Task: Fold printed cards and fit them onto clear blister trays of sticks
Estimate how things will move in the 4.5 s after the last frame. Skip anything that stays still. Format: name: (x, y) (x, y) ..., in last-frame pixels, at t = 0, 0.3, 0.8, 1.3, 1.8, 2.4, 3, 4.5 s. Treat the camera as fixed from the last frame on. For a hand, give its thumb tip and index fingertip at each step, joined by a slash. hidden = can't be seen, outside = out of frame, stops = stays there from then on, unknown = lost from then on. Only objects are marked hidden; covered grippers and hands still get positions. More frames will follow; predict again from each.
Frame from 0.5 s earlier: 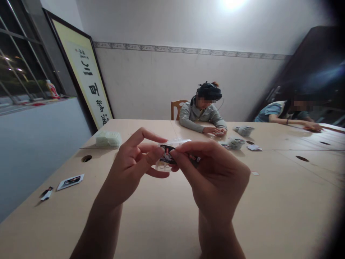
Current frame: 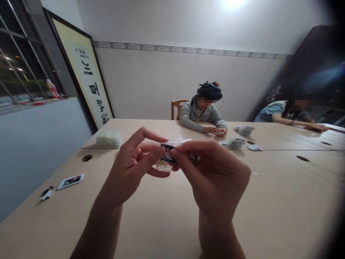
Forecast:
black printed card: (177, 154) (177, 154) (178, 154) (179, 154) (177, 151) (176, 147) (167, 142) (170, 144)
clear blister tray of sticks: (167, 161) (167, 161) (167, 161) (167, 161) (166, 157) (165, 156) (162, 151) (168, 155)
left hand: (164, 148)/(165, 144) (164, 147)/(164, 144) (164, 147)/(163, 145) (165, 145)/(162, 145) (167, 143)/(162, 145) (169, 143)/(163, 144) (154, 136)/(150, 136) (159, 141)/(157, 142)
right hand: (175, 153)/(176, 152) (175, 152)/(176, 152) (174, 152)/(176, 152) (172, 149)/(177, 151) (170, 146)/(177, 143) (168, 143)/(177, 139) (173, 140)/(180, 146) (179, 136)/(187, 149)

